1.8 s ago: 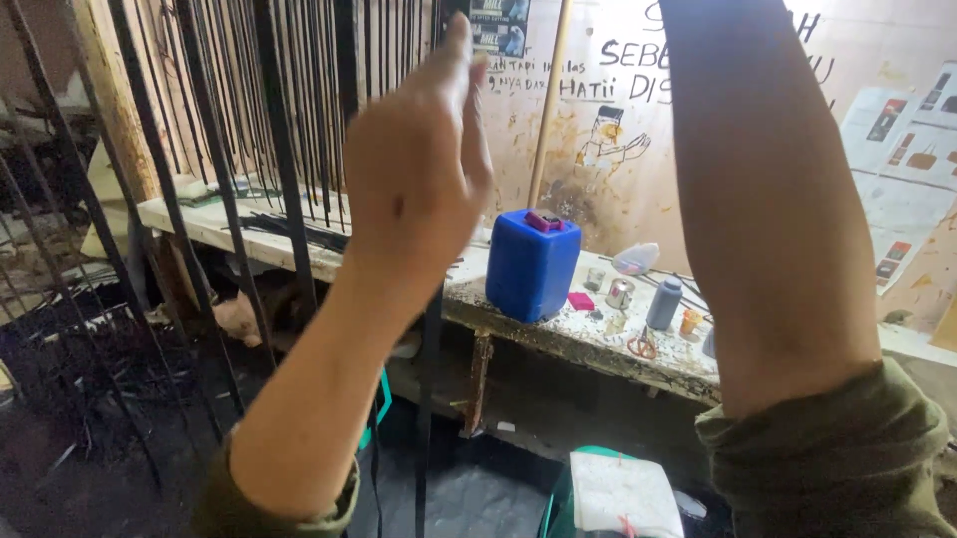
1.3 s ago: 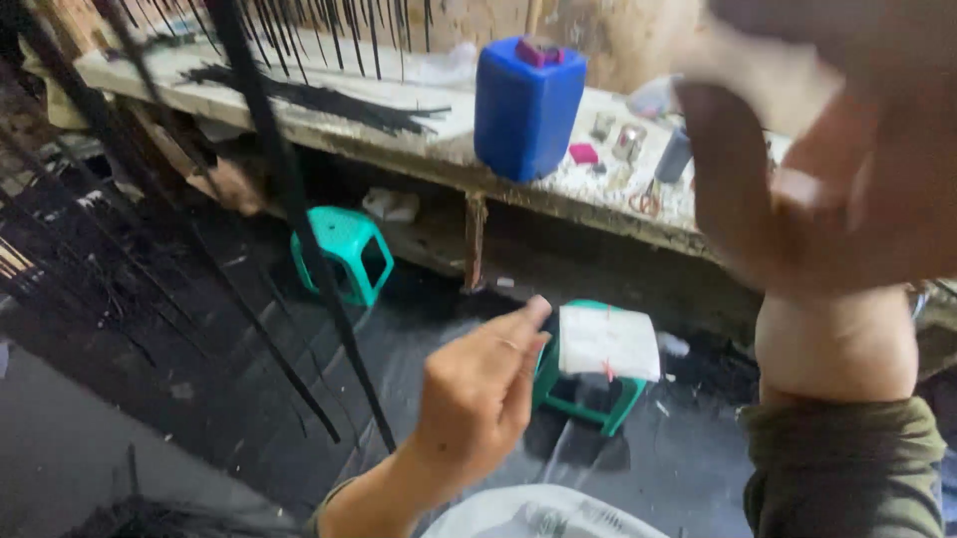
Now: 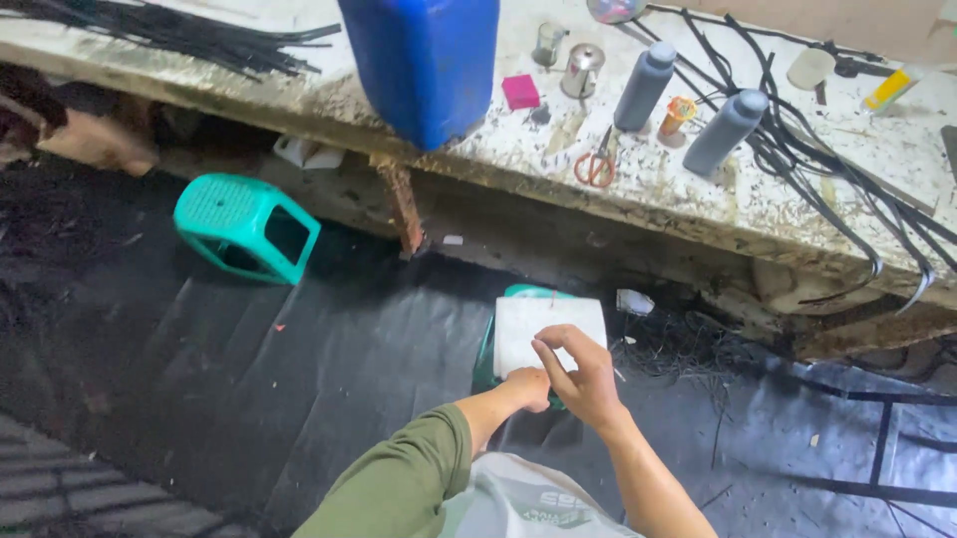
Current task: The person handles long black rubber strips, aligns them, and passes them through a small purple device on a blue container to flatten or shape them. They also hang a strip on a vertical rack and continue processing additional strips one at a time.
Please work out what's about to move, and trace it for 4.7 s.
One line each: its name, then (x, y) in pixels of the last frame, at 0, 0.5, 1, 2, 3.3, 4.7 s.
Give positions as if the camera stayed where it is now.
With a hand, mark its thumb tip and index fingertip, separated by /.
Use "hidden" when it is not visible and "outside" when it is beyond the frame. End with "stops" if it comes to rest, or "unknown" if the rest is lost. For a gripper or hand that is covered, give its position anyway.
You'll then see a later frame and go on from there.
long black rubber strip: hidden hidden hidden (151, 14) outside outside
left hand: (549, 401)/(544, 389) (515, 323)/(505, 321) (405, 179)/(411, 183) (279, 68)/(280, 64) outside (273, 5)/(282, 1)
right hand: (534, 344)/(534, 344) (505, 244)/(506, 245) (417, 153)/(416, 155) (312, 66)/(316, 66) outside (280, 2)/outside

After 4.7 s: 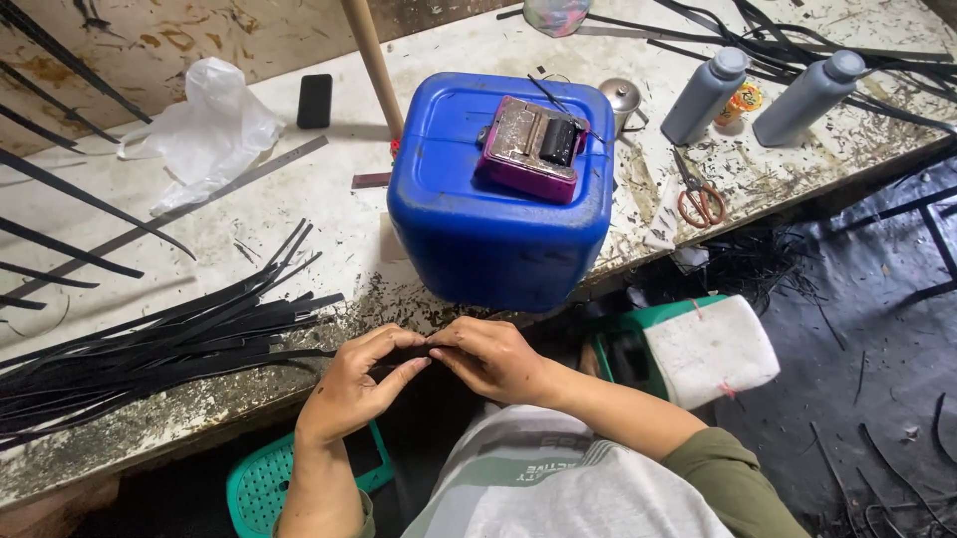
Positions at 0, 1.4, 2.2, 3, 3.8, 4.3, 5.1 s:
long black rubber strip: (209, 368) (351, 342) (465, 85) (446, 128) (404, 127) (391, 106) outside
left hand: (422, 358)/(432, 344) (564, 247)/(572, 230) outside (517, 171)/(513, 165) (436, 125)/(440, 128) (445, 110)/(458, 70) outside
right hand: (436, 350)/(429, 346) (573, 234)/(568, 213) (574, 260)/(555, 249) (570, 221)/(551, 226) (581, 218)/(566, 197) (574, 184)/(556, 160) (598, 124)/(594, 108)

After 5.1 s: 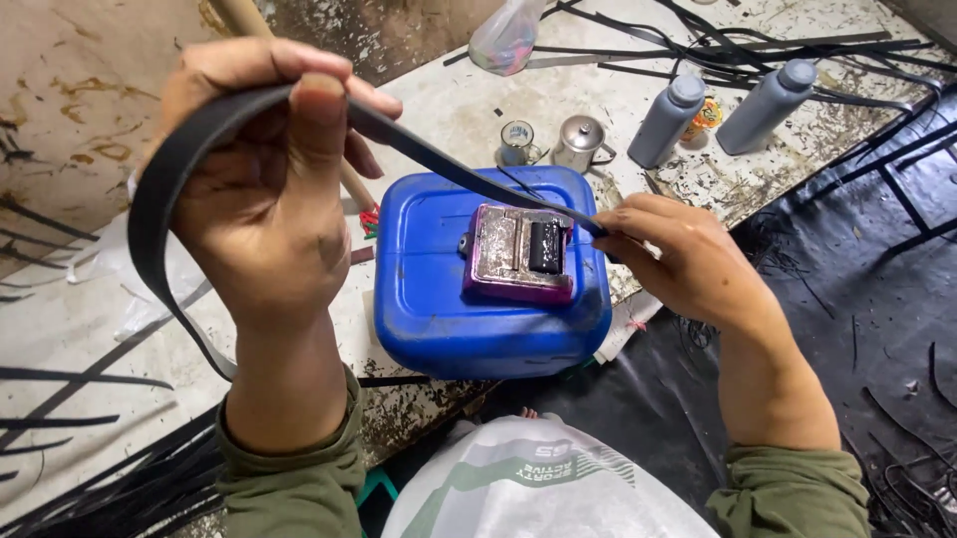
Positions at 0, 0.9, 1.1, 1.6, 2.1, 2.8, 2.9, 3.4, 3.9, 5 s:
long black rubber strip: (202, 127) outside outside (101, 27) (122, 61) (170, 58) (169, 64) (140, 123) (290, 324) (459, 233)
left hand: (316, 85)/(319, 79) outside outside outside outside/(336, 28) outside/(315, 13) outside/(308, 14) (225, 78)/(225, 88) (330, 258)/(336, 286) (474, 231)/(478, 228)
right hand: (598, 244)/(590, 227) (536, 223)/(531, 220) (531, 221)/(526, 218) (534, 227)/(537, 213) (532, 234)/(539, 221) (557, 234)/(558, 225) (558, 235)/(559, 225) (546, 230)/(545, 214) (485, 245)/(488, 244) (521, 239)/(526, 236)

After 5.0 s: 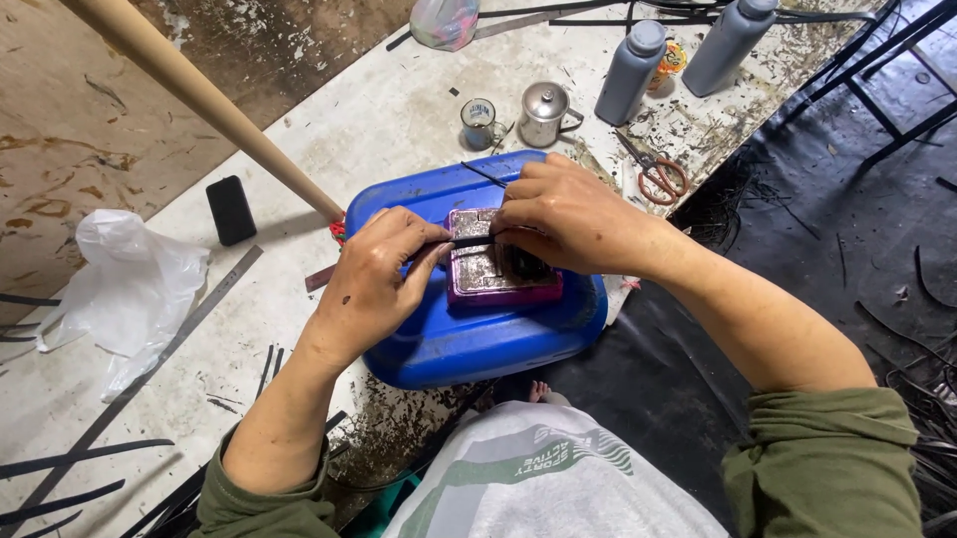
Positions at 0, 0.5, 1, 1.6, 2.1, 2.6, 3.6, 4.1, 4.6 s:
long black rubber strip: (434, 247) (434, 248) (471, 243) (361, 278) (359, 282) (342, 386) (357, 285) (359, 387) (359, 295)
left hand: (448, 242)/(452, 239) (441, 244)/(449, 242) (463, 244)/(472, 243) (496, 242)/(510, 242) (510, 242)/(522, 246) (454, 249)/(459, 244) (506, 248)/(511, 251) (452, 253)/(458, 247) (486, 251)/(491, 248)
right hand: (500, 240)/(505, 236) (503, 241)/(503, 234) (524, 241)/(524, 235) (560, 240)/(566, 237) (538, 239)/(545, 235) (539, 238)/(550, 236) (537, 242)/(542, 240) (547, 242)/(555, 242) (576, 244)/(582, 242)

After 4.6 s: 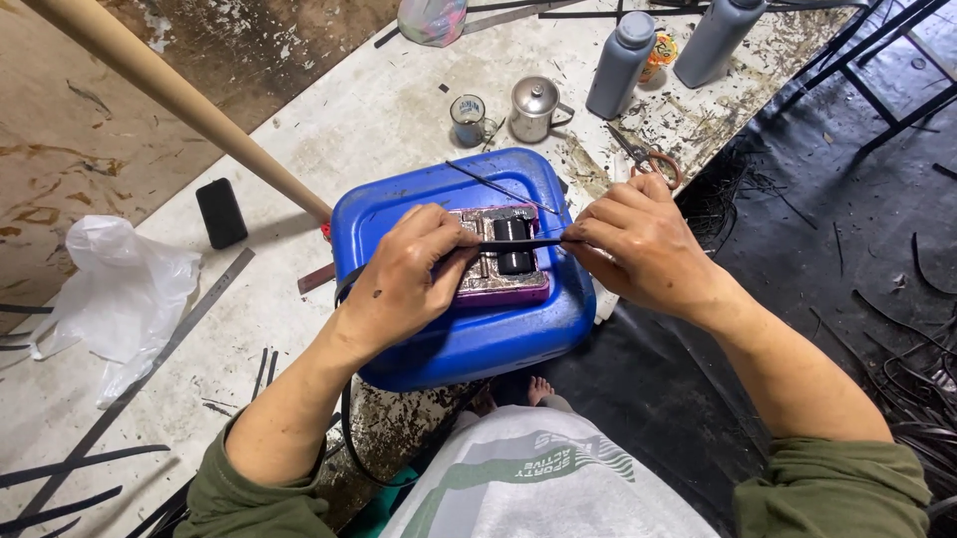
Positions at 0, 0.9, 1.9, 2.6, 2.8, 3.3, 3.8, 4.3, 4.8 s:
long black rubber strip: (344, 299) (349, 375) (348, 285) (414, 258) (344, 281) (356, 276) (406, 260) (445, 260) (377, 274)
left hand: (472, 251)/(478, 247) (437, 258)/(445, 249) (501, 254)/(508, 250) (447, 257)/(455, 247) (465, 256)/(471, 248) (502, 258)/(510, 251) (438, 260)/(447, 249) (475, 258)/(482, 250) (508, 259)/(516, 252)
right hand: (563, 242)/(570, 240) (531, 244)/(537, 246) (537, 250)/(541, 245) (539, 246)/(547, 246) (555, 246)/(560, 247) (539, 251)/(543, 247) (531, 246)/(539, 248) (568, 250)/(573, 249) (531, 252)/(538, 251)

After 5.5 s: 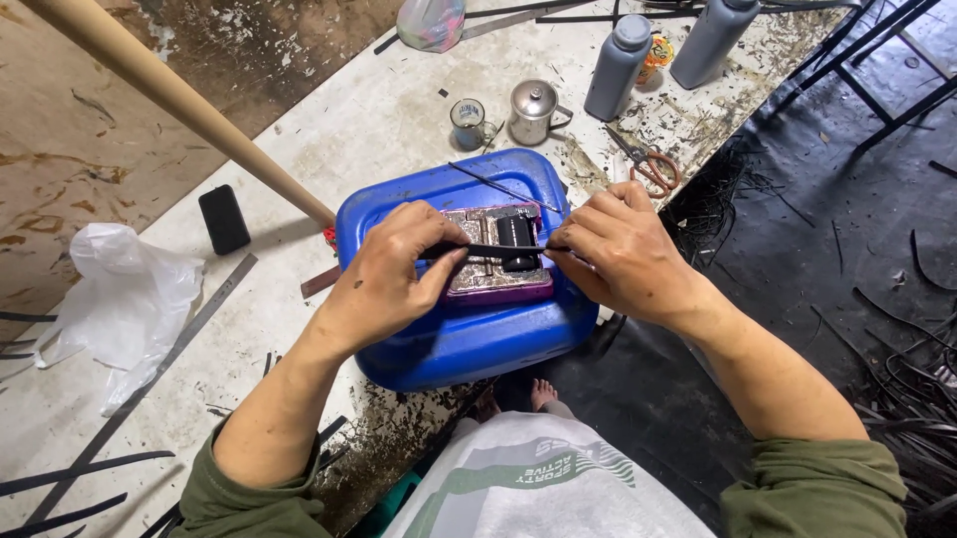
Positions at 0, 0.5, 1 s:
long black rubber strip: (471, 251) (501, 250) (500, 254)
left hand: (461, 255)/(469, 245) (494, 255)/(502, 247) (503, 258)/(513, 251)
right hand: (547, 246)/(555, 246) (569, 253)/(574, 247) (522, 248)/(531, 247)

